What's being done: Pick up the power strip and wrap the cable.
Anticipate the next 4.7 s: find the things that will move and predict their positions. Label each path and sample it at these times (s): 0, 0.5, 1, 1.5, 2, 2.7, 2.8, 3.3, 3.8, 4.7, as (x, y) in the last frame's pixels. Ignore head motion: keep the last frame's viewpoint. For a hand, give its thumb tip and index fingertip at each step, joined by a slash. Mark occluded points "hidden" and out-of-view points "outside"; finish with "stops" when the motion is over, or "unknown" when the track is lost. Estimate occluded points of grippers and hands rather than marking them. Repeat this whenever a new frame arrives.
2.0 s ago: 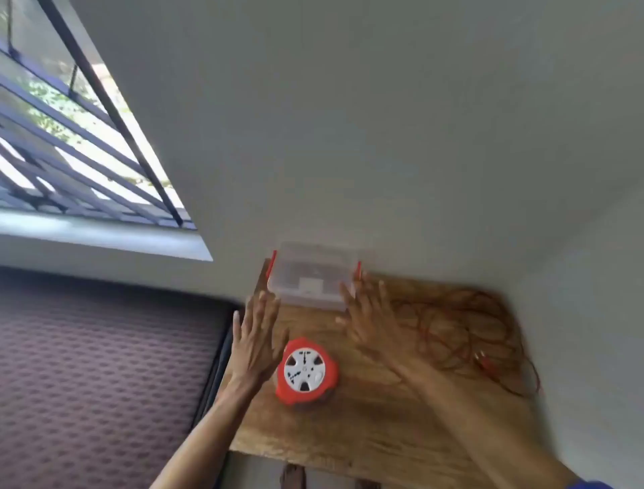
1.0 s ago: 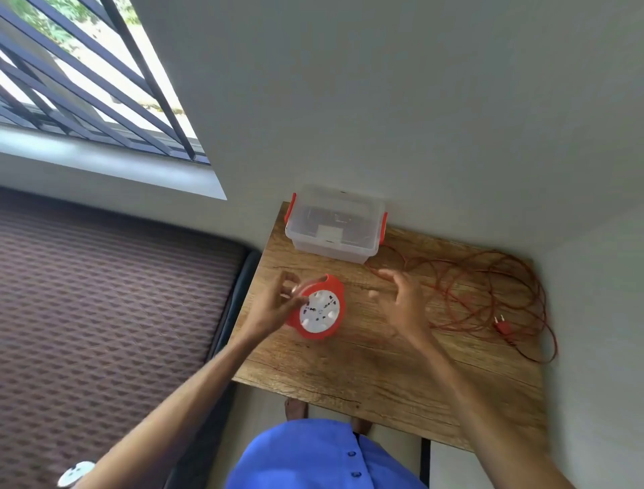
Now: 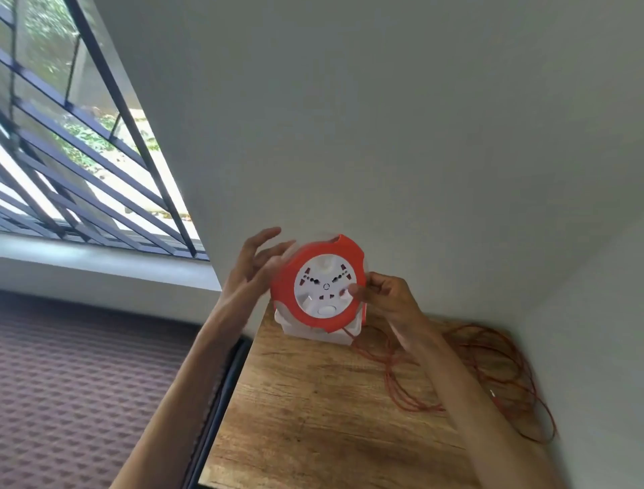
round red and white power strip reel: (323, 285) (298, 286) (297, 296) (302, 299) (304, 290) (307, 285) (305, 274) (301, 280) (306, 284) (295, 286)
left hand: (288, 256)/(279, 230) (266, 256)/(293, 243) (283, 261)/(310, 256) (287, 263)/(313, 257) (287, 258)/(319, 248) (290, 253)/(318, 245) (291, 245)/(314, 234) (280, 245)/(312, 241) (283, 250)/(312, 239) (273, 252)/(305, 246)
right hand: (348, 285)/(346, 279) (318, 293)/(333, 305) (320, 305)/(303, 271) (305, 318)/(303, 274) (332, 261)/(320, 306) (300, 266)/(334, 272) (323, 239)/(328, 288) (321, 295)/(302, 268) (300, 276)/(326, 265) (301, 304)/(293, 259)

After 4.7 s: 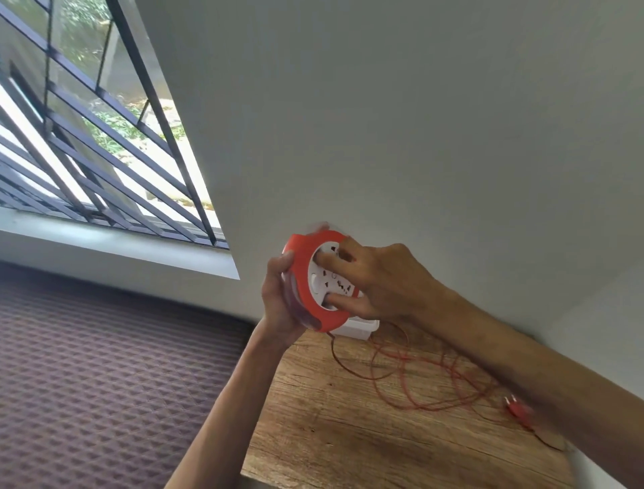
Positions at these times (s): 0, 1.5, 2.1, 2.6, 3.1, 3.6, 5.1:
round red and white power strip reel: (323, 278) (329, 263) (328, 269) (330, 262) (331, 269) (337, 280) (362, 296)
left hand: (301, 242)/(330, 238) (318, 236)/(335, 223) (304, 234)/(333, 231) (315, 231)/(336, 222) (300, 239)/(335, 234) (318, 250)/(343, 247) (347, 273)/(377, 265)
right hand: (325, 296)/(318, 250) (343, 228)/(351, 273) (340, 284)/(322, 254) (356, 235)/(351, 279) (343, 285)/(325, 247) (330, 282)/(346, 251) (380, 270)/(378, 314)

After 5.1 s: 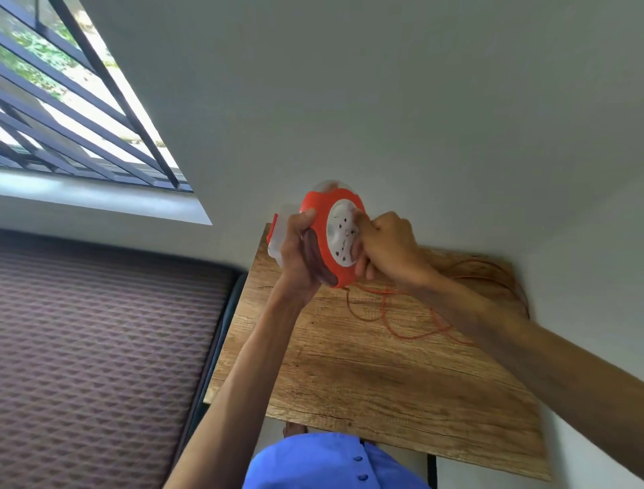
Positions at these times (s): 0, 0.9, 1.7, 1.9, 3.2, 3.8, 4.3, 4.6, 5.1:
round red and white power strip reel: (335, 235) (338, 223) (331, 223) (336, 223) (330, 212) (328, 219) (334, 207) (324, 206) (336, 210)
left hand: (316, 208)/(351, 198) (333, 189)/(345, 182) (305, 184)/(346, 188) (319, 186)/(353, 186) (309, 175)/(346, 176) (294, 190)/(339, 187) (324, 170)/(345, 162) (305, 172)/(328, 169) (323, 170)/(342, 164)
right hand: (356, 205)/(354, 253) (336, 191)/(346, 215) (362, 238)/(326, 224) (349, 242)/(328, 206) (325, 194)/(352, 193) (337, 237)/(321, 196) (358, 185)/(347, 226) (343, 219)/(327, 186) (329, 203)/(350, 179)

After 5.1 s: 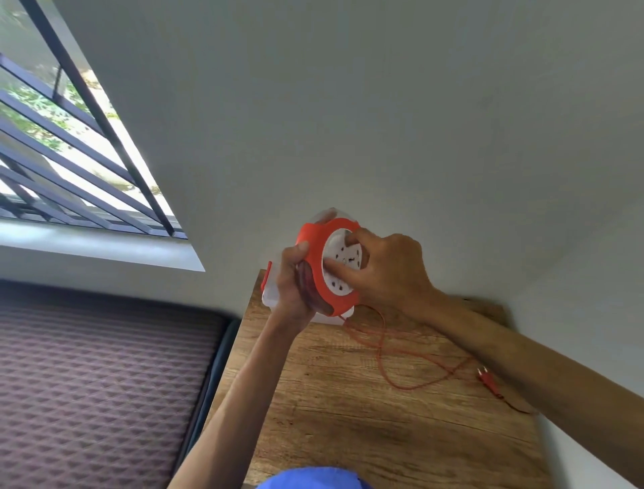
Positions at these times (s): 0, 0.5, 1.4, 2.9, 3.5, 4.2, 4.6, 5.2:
round red and white power strip reel: (332, 265) (323, 256) (335, 278) (346, 292) (336, 262) (341, 292) (340, 271) (329, 279)
left hand: (320, 231)/(336, 221) (302, 225)/(322, 217) (309, 242)/(360, 246) (315, 250)/(363, 256) (326, 239)/(356, 230) (317, 245)/(363, 265) (325, 239)/(360, 240) (301, 240)/(348, 253)
right hand: (325, 259)/(344, 235) (334, 270)/(334, 253) (362, 261)/(334, 292) (372, 281)/(337, 300) (356, 238)/(362, 271) (371, 279)/(331, 310) (332, 245)/(359, 263) (356, 292)/(330, 281)

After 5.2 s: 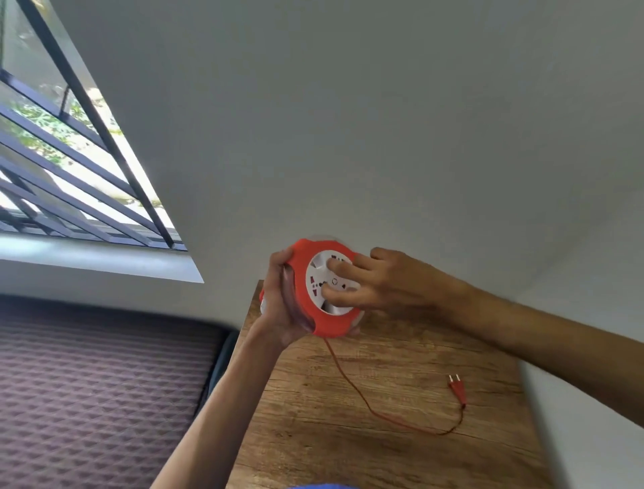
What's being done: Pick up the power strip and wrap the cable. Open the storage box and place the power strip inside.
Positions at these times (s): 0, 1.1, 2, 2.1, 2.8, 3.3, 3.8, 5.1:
round red and white power strip reel: (326, 286) (323, 281) (326, 302) (328, 302) (328, 308) (325, 289) (325, 296) (387, 354)
left hand: (298, 249)/(344, 261) (304, 245)/(332, 255) (302, 263)/(344, 279) (303, 264)/(345, 281) (307, 264)/(348, 287) unknown
right hand: (352, 299)/(326, 287) (314, 272)/(329, 262) (334, 315)/(320, 285) (329, 319)/(324, 280) (356, 306)/(322, 312) (334, 299)/(320, 282) (356, 270)/(339, 264) (410, 364)/(413, 372)

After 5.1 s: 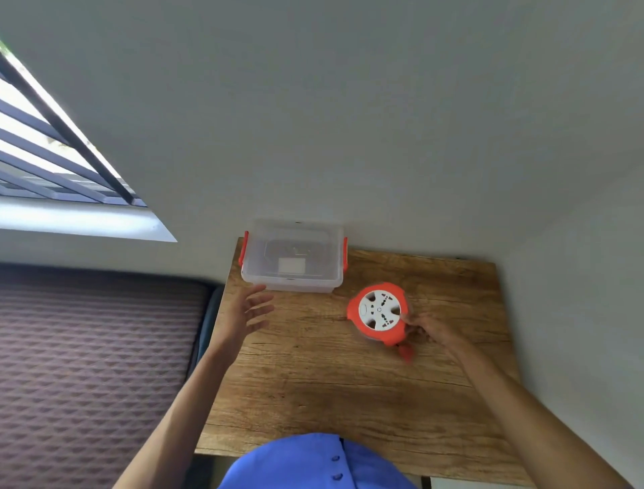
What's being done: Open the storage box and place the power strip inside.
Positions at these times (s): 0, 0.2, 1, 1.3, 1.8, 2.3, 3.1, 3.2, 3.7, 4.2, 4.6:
round red and white power strip reel: (379, 313) (375, 300) (370, 299) (370, 299) (370, 299) (370, 299) (370, 299) (370, 299) (368, 292) (361, 301) (282, 258)
clear plastic box lid: (294, 253) (294, 253) (294, 254) (293, 252) (291, 249) (289, 248) (292, 329) (291, 330) (284, 320) stops
left hand: (248, 286)/(265, 287) (253, 289)/(262, 293) (233, 244)/(237, 244) (259, 245)/(244, 240) (260, 230)/(243, 237) (233, 216)/(254, 234) (247, 339)/(248, 333) (248, 341)/(246, 334) (242, 328)/(238, 320) (299, 295)/(299, 287) (261, 250)/(267, 253)
right hand: (404, 323)/(407, 331) (401, 307)/(407, 317) (352, 244)/(351, 243) (330, 243)/(343, 241) (339, 232)/(336, 237) (333, 241)/(334, 230) (347, 360)/(341, 340) (348, 352)/(343, 336) (364, 296)/(382, 294) (371, 288)/(376, 282) (346, 246)/(341, 266)

